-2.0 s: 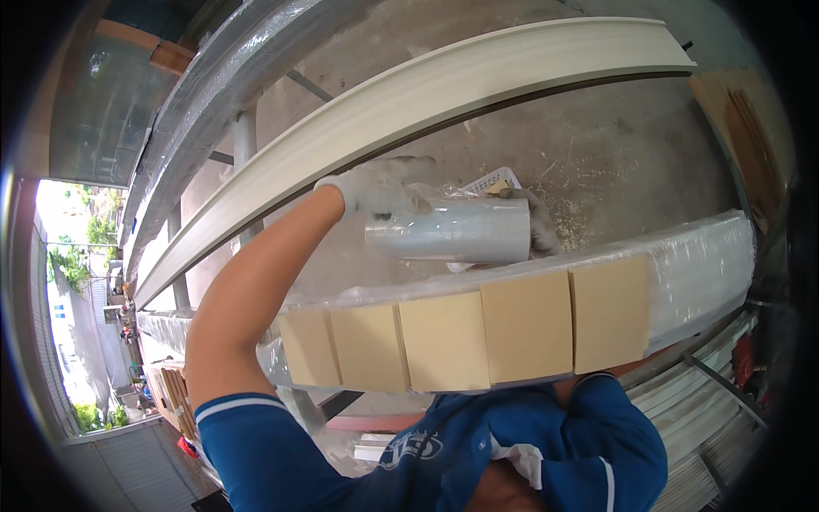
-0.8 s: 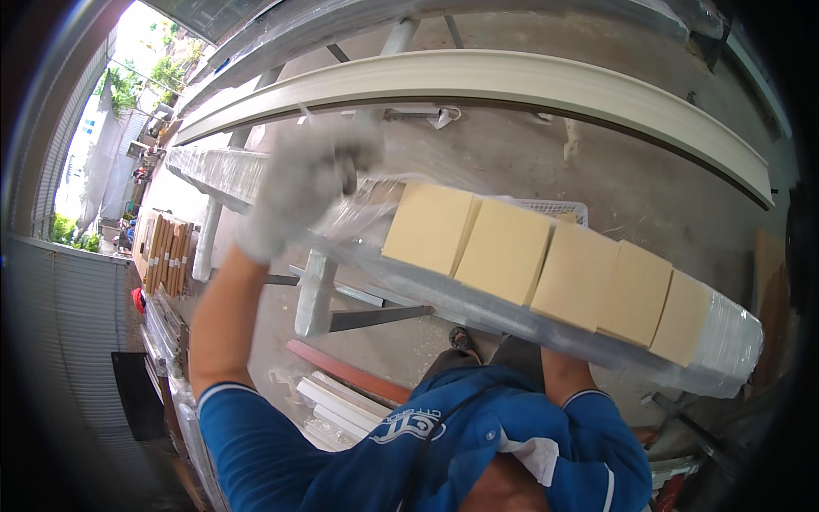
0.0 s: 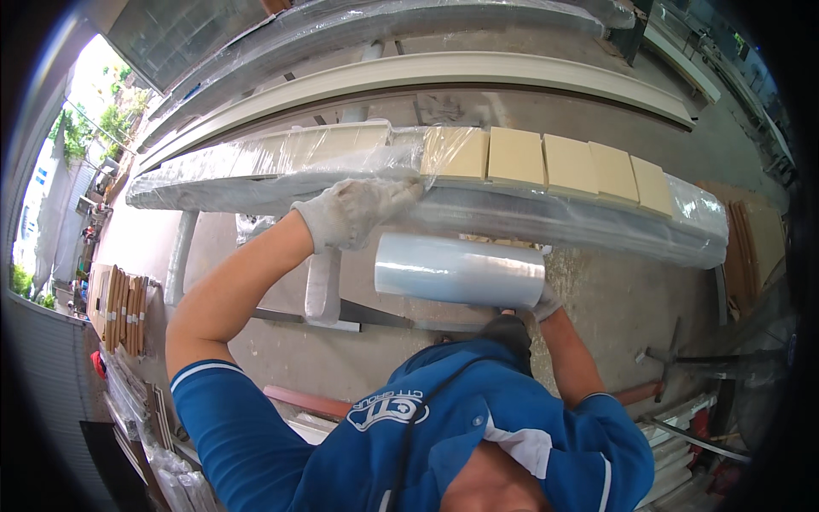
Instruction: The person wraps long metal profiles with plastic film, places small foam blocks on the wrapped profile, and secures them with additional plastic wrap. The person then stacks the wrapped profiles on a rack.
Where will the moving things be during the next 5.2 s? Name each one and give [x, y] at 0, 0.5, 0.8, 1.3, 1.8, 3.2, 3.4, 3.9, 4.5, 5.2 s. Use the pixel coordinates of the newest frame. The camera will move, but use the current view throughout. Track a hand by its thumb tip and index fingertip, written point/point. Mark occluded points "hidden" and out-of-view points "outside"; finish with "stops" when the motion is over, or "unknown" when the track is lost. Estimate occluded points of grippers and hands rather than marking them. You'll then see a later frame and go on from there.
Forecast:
roll of clear stretch film: [459, 271] [461, 264] [464, 259] [456, 236] [456, 232] [454, 183] [453, 119] [467, 90] [465, 175] [456, 282]
left hand: [375, 222]/[422, 187] [402, 234]/[416, 199] [397, 226]/[408, 196] [388, 220]/[392, 197] [371, 218]/[378, 205] [233, 181]/[294, 137] [231, 118]/[289, 84] [416, 138]/[430, 107] [430, 235]/[423, 235] [386, 290]/[395, 268]
right hand: [509, 271]/[499, 258] [517, 267]/[522, 247] [538, 266]/[534, 248] [539, 220]/[538, 200] [534, 224]/[531, 208] [562, 168]/[559, 141] [561, 86]/[556, 62] [509, 64]/[487, 55] [512, 170]/[500, 169] [523, 271]/[504, 257]

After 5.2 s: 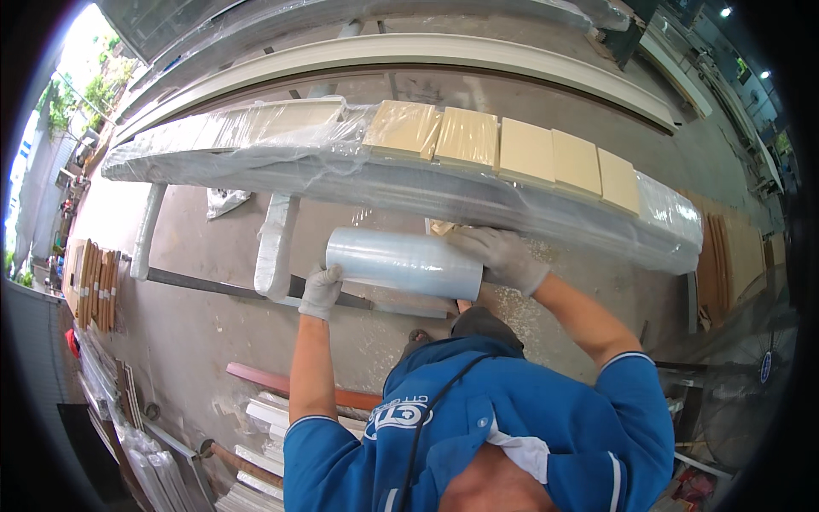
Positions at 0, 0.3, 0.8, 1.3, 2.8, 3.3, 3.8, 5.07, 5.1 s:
roll of clear stretch film: [404, 264] [416, 222] [463, 69] hidden [547, 73] [545, 184] [528, 289] hidden hidden
left hand: [334, 268]/[347, 247] [246, 210]/[286, 160] [457, 266]/[458, 266] [411, 211]/[403, 213] [537, 283]/[532, 286] [469, 227]/[463, 224] [446, 307]/[439, 275] [504, 234]/[493, 235] [503, 235]/[491, 234]
right hand: [474, 257]/[454, 241] [531, 238]/[522, 224] [512, 58]/[495, 43] [498, 163]/[486, 162] [588, 72]/[580, 53] [558, 179]/[550, 174] [621, 286]/[608, 275] [591, 187]/[581, 185] [590, 192]/[580, 190]

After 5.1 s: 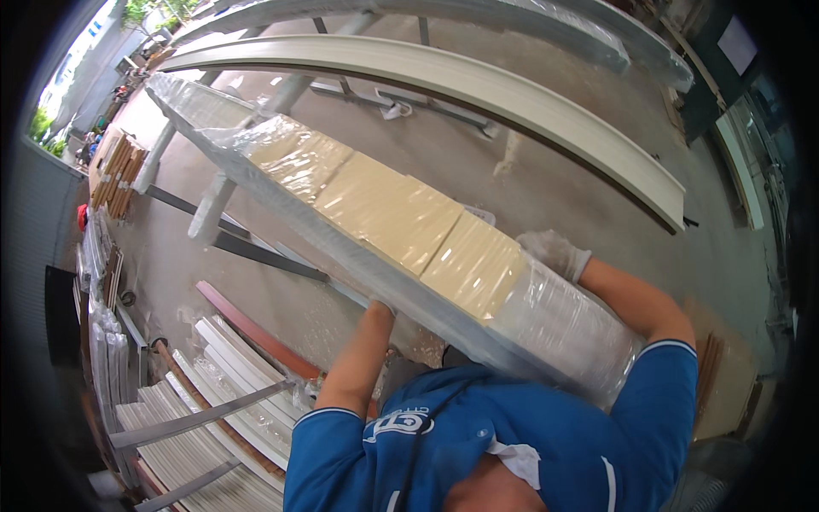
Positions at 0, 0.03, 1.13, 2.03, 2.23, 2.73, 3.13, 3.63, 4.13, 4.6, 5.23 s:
roll of clear stretch film: hidden hidden [469, 358] hidden hidden [411, 326] [365, 375] [567, 201] [522, 208] [515, 207] [575, 246]
left hand: [414, 262]/[412, 257] [413, 261]/[410, 256] [265, 268]/[312, 154] [414, 274]/[404, 254] [395, 294]/[392, 266] [357, 300]/[375, 276] [299, 366]/[306, 295] [506, 214]/[522, 185] [519, 252]/[526, 229] [520, 253]/[510, 239] [518, 247]/[511, 235]
right hand: [520, 252]/[509, 245] [517, 257]/[507, 249] [576, 381]/[570, 415] [518, 271]/[511, 256] [558, 250]/[545, 226] [466, 370]/[451, 356] [436, 427]/[415, 428] [581, 198]/[552, 191] [573, 217]/[536, 212] [556, 215]/[523, 208] [481, 221]/[475, 209]

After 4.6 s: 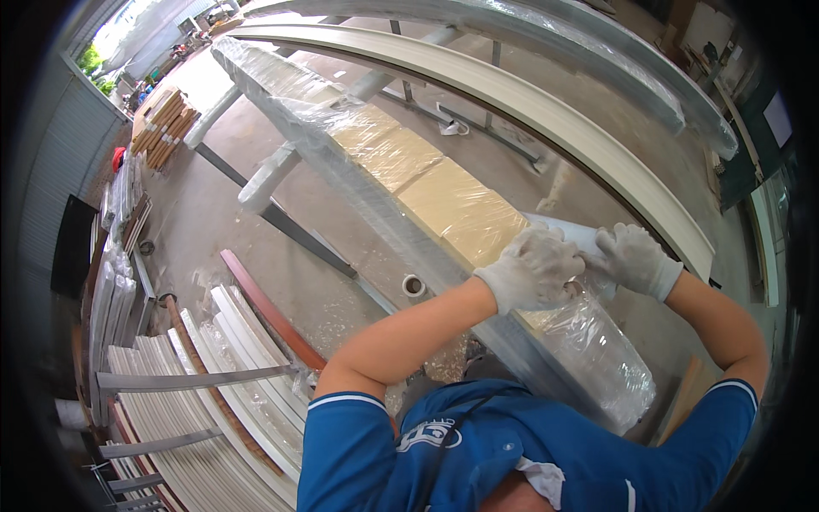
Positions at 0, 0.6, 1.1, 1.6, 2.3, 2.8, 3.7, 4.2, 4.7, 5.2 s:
roll of clear stretch film: [572, 246] [610, 292] [627, 315] [557, 396] [377, 266] [369, 268] stops
film-wrapped profile bundle with foam blocks: [365, 160] [365, 160] [365, 160] [365, 160] [365, 160] [365, 160] [365, 160] [360, 164] [389, 142] [394, 103]
left hand: [570, 288]/[564, 274] [570, 283]/[565, 270] [572, 246]/[582, 218] [314, 337]/[313, 334] [359, 439]/[363, 442] [381, 430]/[386, 432] [334, 276]/[353, 272] [356, 226]/[401, 215] [392, 193]/[433, 189] [382, 247]/[396, 256]
right hand: [604, 260]/[577, 249] [529, 255]/[524, 242] [635, 326]/[631, 316] [571, 403]/[571, 403] [380, 267]/[383, 267] [376, 263]/[384, 266] [644, 372]/[670, 352] [637, 397]/[626, 394] [668, 352]/[653, 343] [718, 266]/[725, 250]

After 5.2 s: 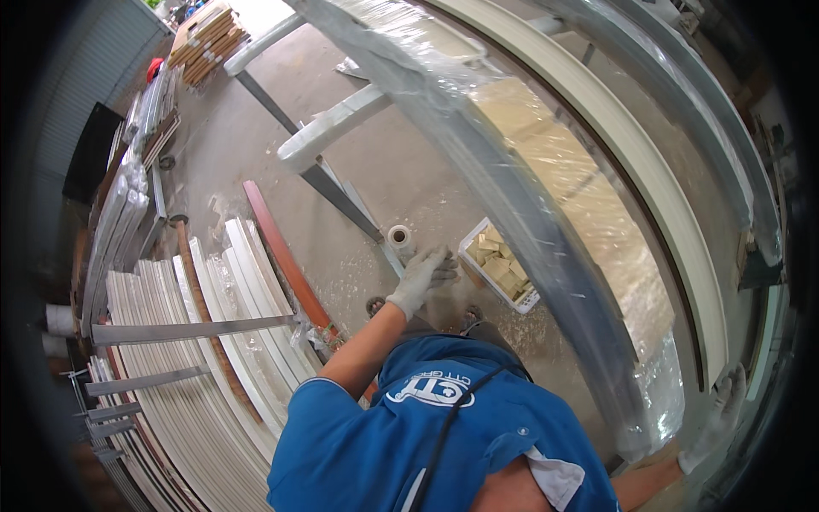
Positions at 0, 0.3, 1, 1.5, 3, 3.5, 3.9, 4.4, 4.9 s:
long cream profile: [576, 90] [576, 90] [576, 90] [576, 90] [426, 19] outside outside outside outside
long brown and cream profile: hidden hidden hidden hidden hidden hidden hidden outside [421, 6]
left hand: [442, 244]/[450, 253] [355, 227]/[365, 234] [258, 158]/[266, 165] [233, 116]/[242, 123] outside outside outside outside outside
right hand: [732, 383]/[742, 369] [634, 254]/[649, 235] [307, 116]/[314, 109] [309, 108]/[321, 106] [428, 28]/outside outside outside [336, 16]/outside [443, 12]/[463, 25]

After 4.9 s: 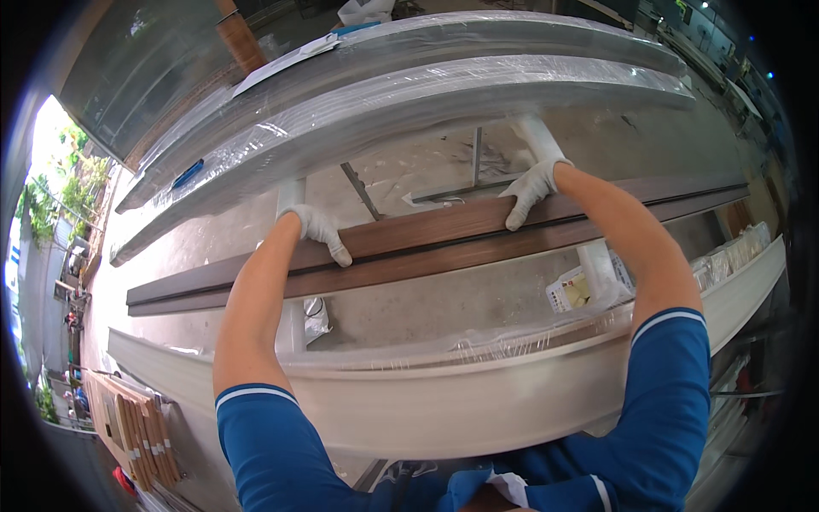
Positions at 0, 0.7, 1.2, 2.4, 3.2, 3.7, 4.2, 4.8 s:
long brown and cream profile: [435, 242] [439, 301] [438, 287] [436, 211] [447, 279] stops
shorter brown and cream profile: [431, 289] [438, 265] [436, 247] [438, 155] [436, 170] [407, 143] outside [476, 478]
left hand: [345, 269]/[347, 249] [332, 333]/[334, 277] [322, 299]/[328, 267] [371, 244]/[370, 198] [396, 339]/[390, 307] [329, 172]/[326, 152] outside [358, 493]/[337, 470]
right hand: [510, 228]/[494, 211] [568, 282]/[542, 234] [578, 255]/[570, 228] [456, 179]/[439, 136] [448, 178]/[436, 143] [495, 150]/[471, 112] unknown

